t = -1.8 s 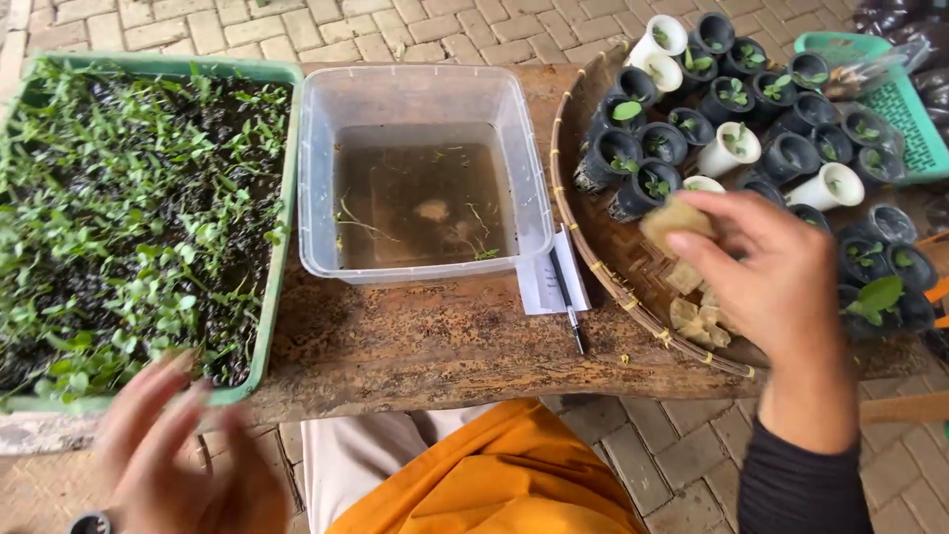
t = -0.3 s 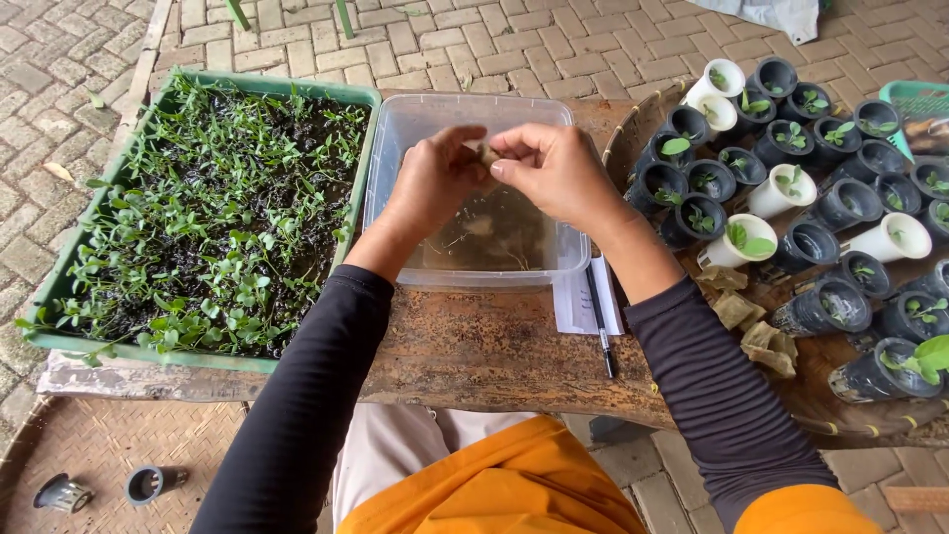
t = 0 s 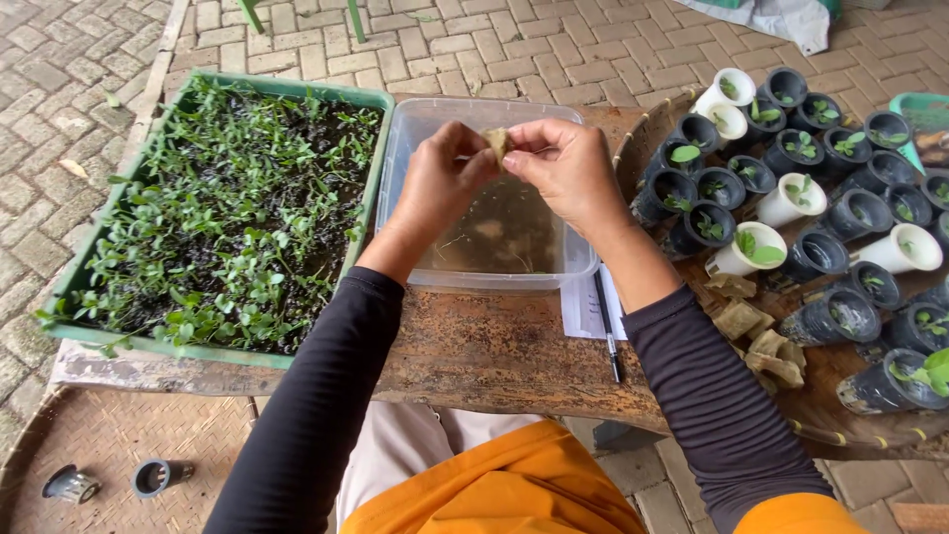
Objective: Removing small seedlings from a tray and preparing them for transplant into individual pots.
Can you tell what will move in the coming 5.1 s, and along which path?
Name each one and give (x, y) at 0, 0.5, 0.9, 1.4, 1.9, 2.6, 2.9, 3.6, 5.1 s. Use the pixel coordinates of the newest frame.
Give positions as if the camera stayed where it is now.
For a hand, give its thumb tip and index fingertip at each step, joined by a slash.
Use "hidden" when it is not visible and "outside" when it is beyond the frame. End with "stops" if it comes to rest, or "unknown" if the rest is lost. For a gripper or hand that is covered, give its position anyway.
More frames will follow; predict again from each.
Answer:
tan rockwool cube: (497, 142) (498, 147) (497, 163) (484, 165) (517, 180) hidden hidden hidden hidden
left hand: (491, 156)/(477, 148) (489, 148)/(491, 154) (484, 143)/(485, 159) (484, 170)/(481, 173) (519, 185)/(510, 190) (614, 225)/(610, 200) (652, 233)/(648, 205) (607, 293)/(606, 270) (576, 213)/(574, 187)

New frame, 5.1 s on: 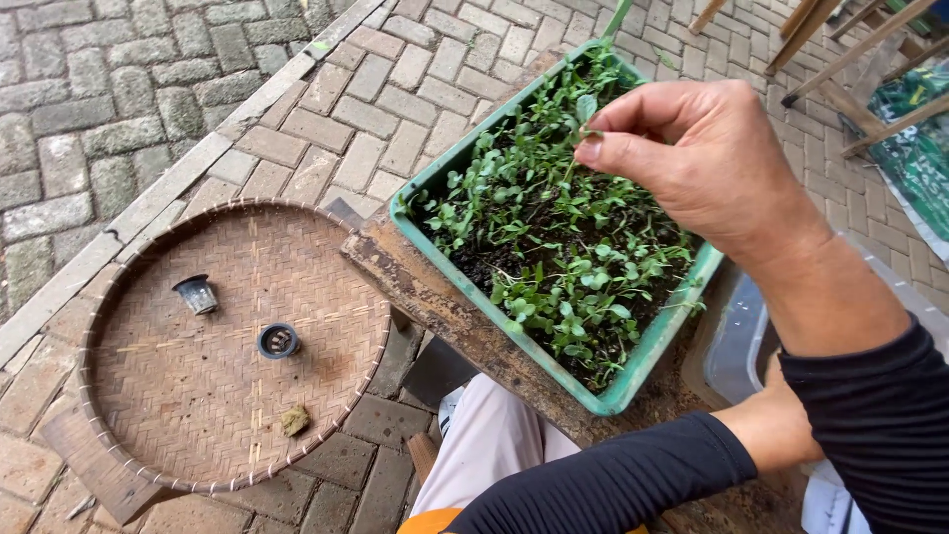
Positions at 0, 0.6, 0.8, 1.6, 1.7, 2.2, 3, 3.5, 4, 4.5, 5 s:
tan rockwool cube: hidden (872, 367) (877, 339) (873, 339) (868, 335) (861, 324) (869, 320) stops
small green seedling: (583, 126) outside (848, 328) (846, 339) (899, 325) outside (815, 298) (823, 297) (817, 299) (817, 301) (888, 297)
left hand: (871, 416)/(883, 390) (868, 375)/(856, 365) (871, 357)/(861, 349) (872, 338)/(844, 335) (866, 335)/(837, 334) (853, 318)/(827, 326) (859, 321)/(829, 318) (861, 322)/(831, 318) (862, 324)/(835, 320) (864, 328)/(834, 325) (856, 319)/(824, 324)
right hand: (593, 151)/(589, 135) outside (869, 340)/(870, 335) (868, 349)/(863, 348) (903, 341)/(896, 338) outside (811, 324)/(808, 324) (807, 334)/(813, 306) (806, 330)/(807, 325) (808, 327)/(814, 325) (874, 325)/(873, 314)

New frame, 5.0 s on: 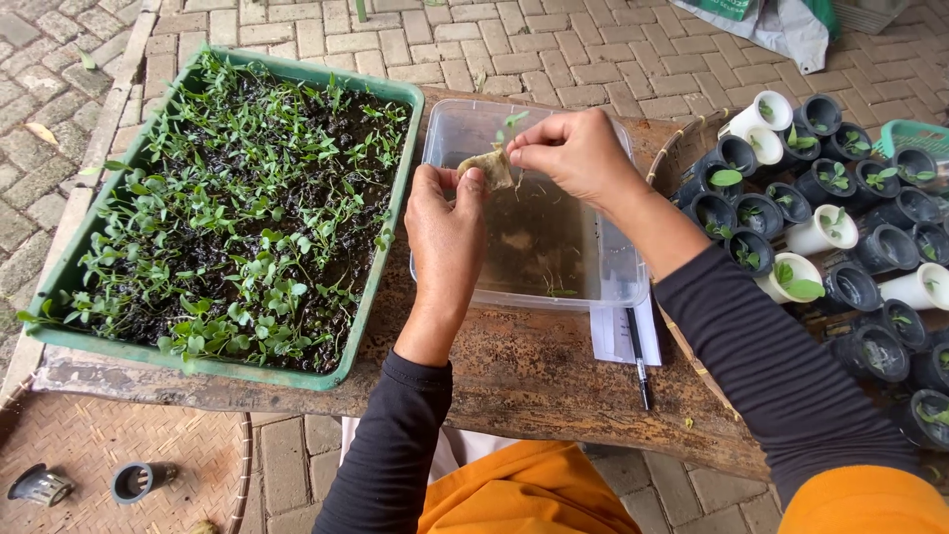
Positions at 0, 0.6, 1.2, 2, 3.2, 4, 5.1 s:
tan rockwool cube: (488, 169) (473, 164) (474, 163) (473, 154) (474, 156) (499, 174) hidden
small green seedling: (510, 131) (492, 112) (492, 125) (477, 126) (501, 137) (534, 150) hidden
left hand: (471, 170)/(460, 189) (457, 162)/(457, 181) (457, 161)/(470, 174) (463, 160)/(460, 146) (467, 162)/(473, 156) (500, 197)/(480, 153) (172, 485)/(110, 505)
right hand: (517, 159)/(514, 150) (486, 140)/(485, 128) (487, 148)/(482, 139) (480, 166)/(478, 146) (487, 167)/(485, 146) (516, 176)/(508, 158) unknown

